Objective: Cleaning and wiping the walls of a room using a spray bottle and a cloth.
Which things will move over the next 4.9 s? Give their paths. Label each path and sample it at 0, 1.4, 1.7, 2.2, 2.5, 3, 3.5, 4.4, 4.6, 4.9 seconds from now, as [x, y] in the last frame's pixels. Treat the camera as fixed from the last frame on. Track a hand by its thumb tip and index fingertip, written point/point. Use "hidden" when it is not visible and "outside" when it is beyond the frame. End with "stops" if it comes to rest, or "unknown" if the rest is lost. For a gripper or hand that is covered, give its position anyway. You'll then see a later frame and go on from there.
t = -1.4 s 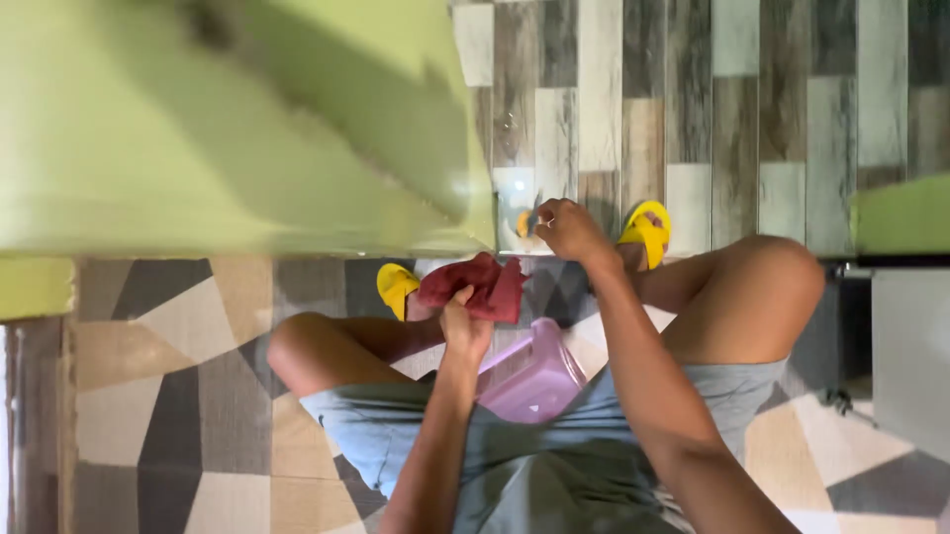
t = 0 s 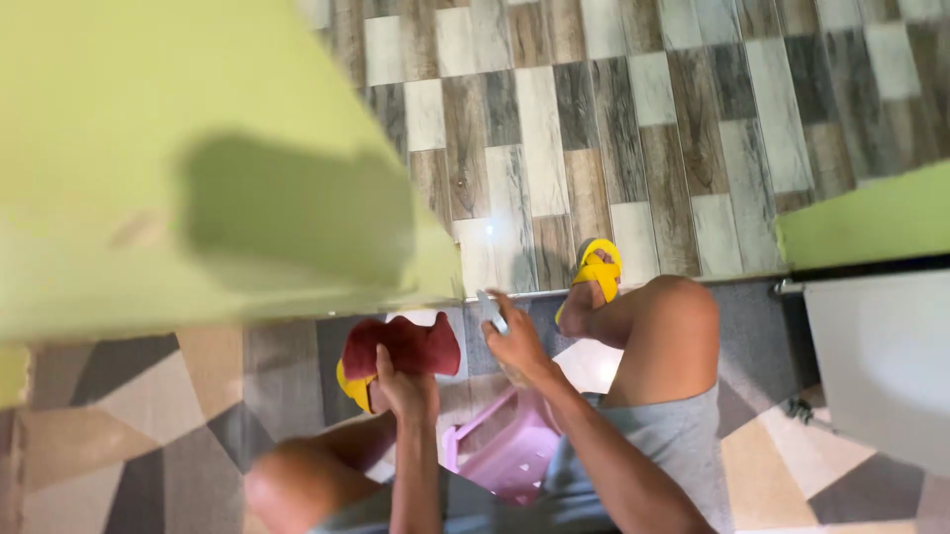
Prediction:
dark red cloth: [402, 346] [354, 328] [329, 376] [288, 410] [279, 377] [207, 405] [272, 389] [284, 388] [241, 416] [234, 450]
clear spray bottle with grey trigger: [500, 326] [399, 473] [395, 482] [382, 487] [396, 492] [392, 489] [401, 486] [398, 491] outside outside
left hand: [379, 352]/[390, 329] [327, 327]/[344, 318] [339, 372]/[333, 348] [316, 401]/[299, 396] [332, 398]/[290, 384] [259, 416]/[218, 407] [294, 391]/[282, 377] [269, 372]/[269, 369] [265, 414]/[242, 403] [270, 443]/[243, 424]
right hand: [483, 325]/[489, 298] [403, 455]/[387, 435] [402, 468]/[389, 448] [382, 467]/[372, 446] [394, 466]/[381, 444] [385, 464]/[374, 439] [402, 459]/[378, 443] [399, 465]/[372, 446] [368, 504]/[341, 482] [359, 506]/[326, 480]

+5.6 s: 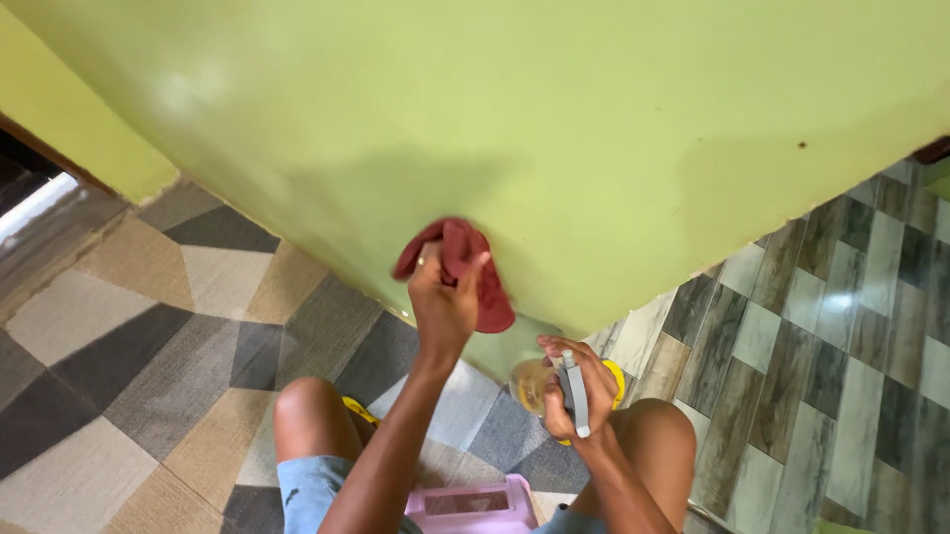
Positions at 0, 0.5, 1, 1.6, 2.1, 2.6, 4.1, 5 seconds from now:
dark red cloth: [459, 267] [536, 275] [571, 279] [557, 305] [557, 314] [506, 359] [489, 338] [455, 312]
clear spray bottle with grey trigger: [552, 389] [564, 387] [584, 402] [584, 409] [590, 415] [528, 399] [485, 369] [481, 372]
left hand: [488, 261]/[478, 262] [528, 278]/[515, 254] [553, 281]/[559, 266] [549, 305]/[547, 290] [553, 324]/[554, 305] [499, 347]/[495, 343] [491, 334]/[483, 337] [453, 304]/[456, 305]
right hand: [560, 374]/[555, 346] [573, 375]/[574, 353] [601, 385]/[605, 359] [599, 385]/[598, 356] [613, 392]/[611, 361] [525, 380]/[517, 350] [488, 359]/[487, 337] [486, 364]/[480, 341]

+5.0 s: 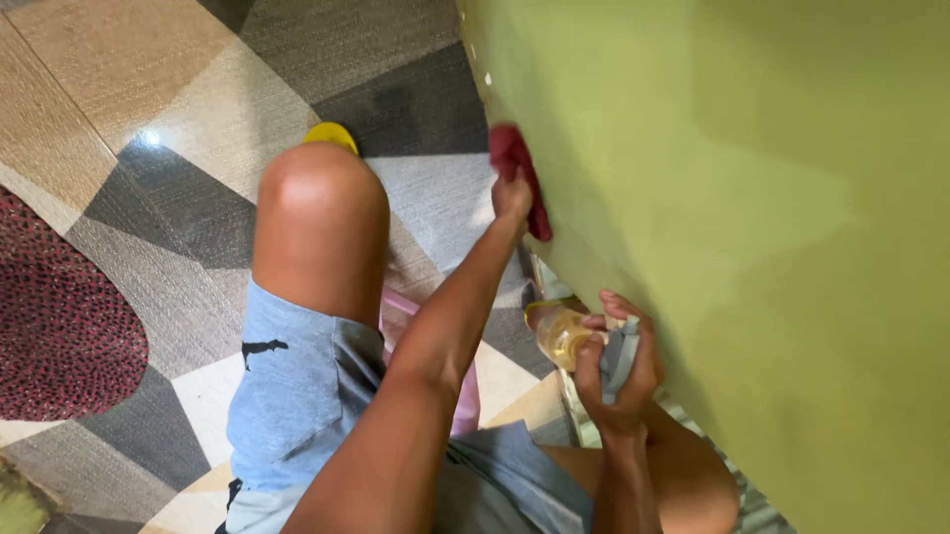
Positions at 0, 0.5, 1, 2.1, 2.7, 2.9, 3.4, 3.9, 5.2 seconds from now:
dark red cloth: [518, 175] [540, 141] [470, 164] [500, 134] [486, 143] [506, 157] [495, 119] [489, 159] [506, 188]
clear spray bottle with grey trigger: [586, 346] [589, 343] [551, 319] [544, 297] [536, 326] [541, 316] [537, 311] [537, 310] [530, 392]
left hand: [524, 166]/[523, 167] [564, 172]/[553, 149] [447, 136]/[453, 137] [518, 178]/[510, 133] [504, 155]/[508, 138] [531, 193]/[531, 177] [514, 177]/[522, 143] [527, 188]/[528, 182] [526, 225]/[536, 197]
right hand: [598, 337]/[613, 306] [599, 339]/[616, 311] [554, 301]/[562, 258] [550, 275]/[560, 237] [542, 272]/[553, 265] [551, 279]/[562, 254] [552, 279]/[562, 247] [554, 275]/[564, 243] [547, 357]/[557, 325]

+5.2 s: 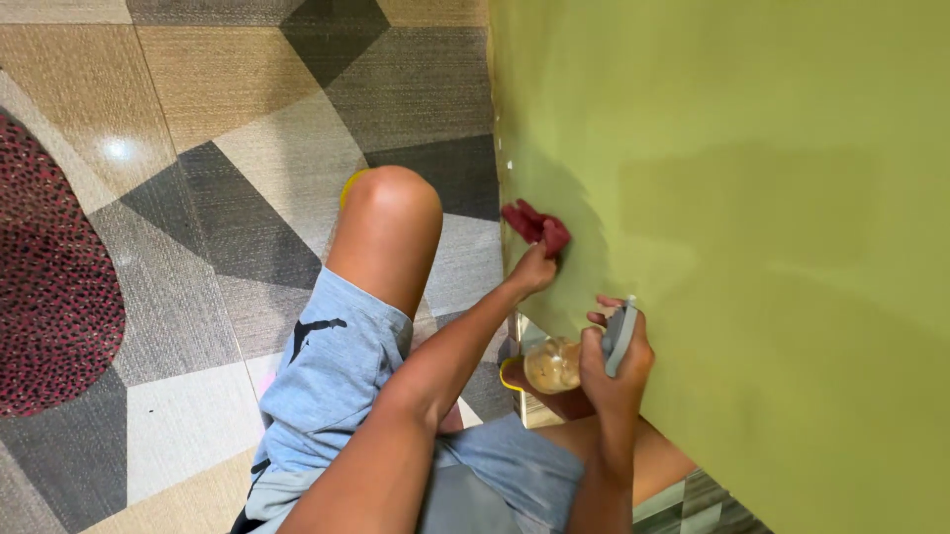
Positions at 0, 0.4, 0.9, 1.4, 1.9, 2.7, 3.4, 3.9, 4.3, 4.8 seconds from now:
dark red cloth: [536, 227] [515, 236] [546, 194] [656, 93] outside outside outside outside [889, 16] outside
clear spray bottle with grey trigger: [579, 356] [560, 334] [598, 335] [744, 430] [850, 426] [850, 334] [825, 334] [829, 341] [833, 349] [817, 351]
left hand: [549, 259]/[559, 238] [523, 260]/[532, 230] [582, 210]/[577, 178] [698, 160]/[705, 121] outside [904, 41]/outside outside [936, 29]/[880, 17] [907, 88]/[892, 50] [889, 44]/[889, 14]
right hand: [595, 328]/[606, 303] [571, 311]/[580, 286] [613, 318]/[633, 285] [779, 403]/[809, 364] [906, 391]/[946, 341] [914, 296]/outside [884, 297]/[921, 255] [890, 303]/[924, 259] [888, 315]/[935, 269] [861, 316]/[905, 271]

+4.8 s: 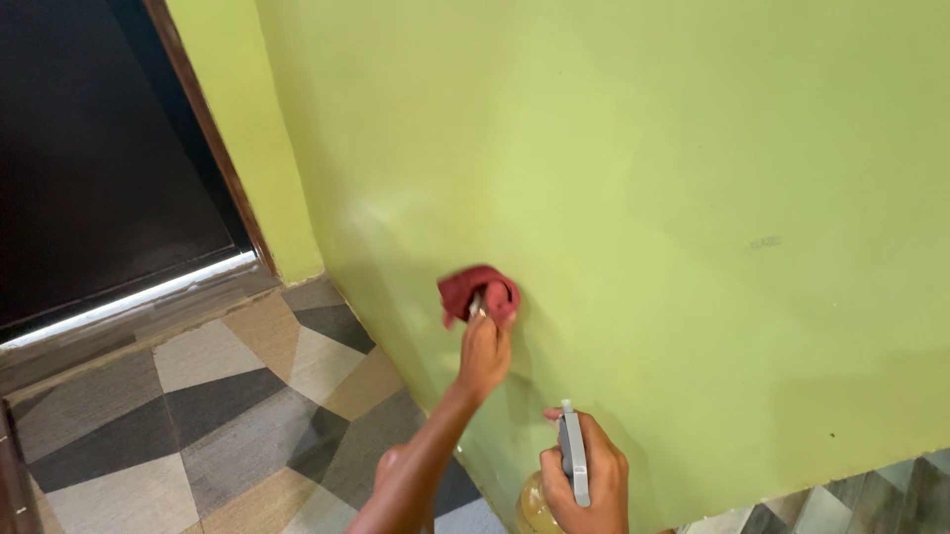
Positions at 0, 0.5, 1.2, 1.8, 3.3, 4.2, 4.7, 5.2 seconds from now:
dark red cloth: [479, 292] [472, 277] [520, 348] [527, 382] [516, 314] [545, 415] [487, 390] [429, 353]
clear spray bottle with grey trigger: [554, 484] [563, 480] [584, 488] [592, 493] [614, 503] [612, 504] [538, 500] [445, 424]
left hand: [511, 320]/[510, 308] [514, 323]/[506, 299] [550, 402]/[555, 371] [555, 436]/[562, 409] [578, 381]/[584, 350] [567, 447]/[581, 418] [477, 384]/[497, 395] [419, 345]/[443, 341]
right hand: [560, 449]/[555, 415] [563, 443]/[564, 411] [582, 454]/[587, 418] [590, 463]/[593, 426] [613, 474]/[617, 433] [617, 479]/[625, 436] [533, 463]/[534, 429] [439, 383]/[445, 373]

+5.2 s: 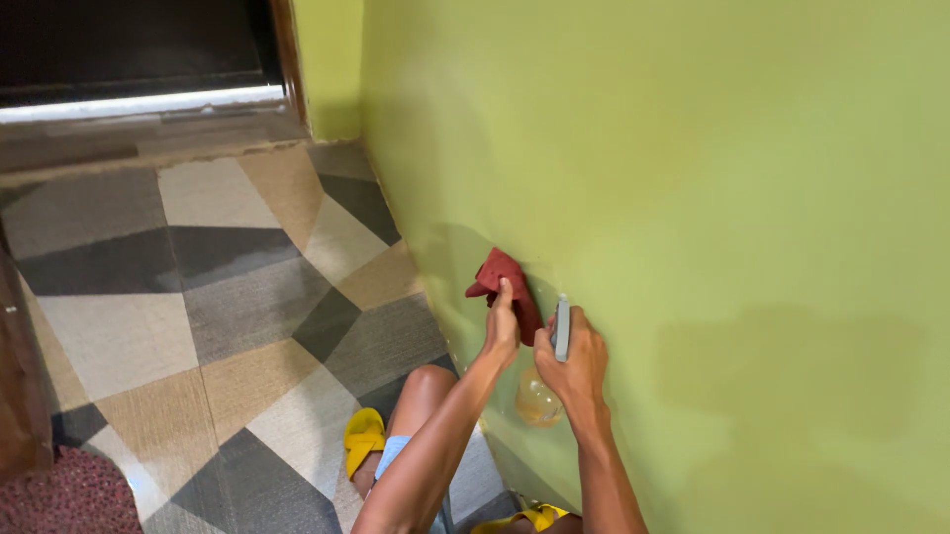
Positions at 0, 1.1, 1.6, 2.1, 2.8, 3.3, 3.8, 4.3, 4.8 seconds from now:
dark red cloth: [506, 289] [481, 204] [524, 188] [540, 187] [573, 125] [594, 163] [536, 204] [538, 205] [533, 173]
clear spray bottle with grey trigger: [546, 372] [553, 392] [566, 395] [578, 395] [615, 337] [629, 354] [598, 346] [575, 335] [583, 359]
left hand: [502, 279]/[520, 281] [512, 219]/[493, 200] [565, 217]/[559, 181] [580, 228]/[577, 189] [606, 188]/[608, 147] [621, 224]/[621, 176] [554, 223]/[560, 223] [565, 228]/[565, 195] [551, 176]/[551, 194]
right hand: [548, 330]/[555, 322] [561, 365]/[562, 336] [580, 370]/[579, 342] [592, 367]/[592, 342] [628, 307]/[629, 277] [641, 319]/[644, 284] [605, 302]/[606, 275] [590, 289]/[594, 271] [598, 321]/[596, 296]

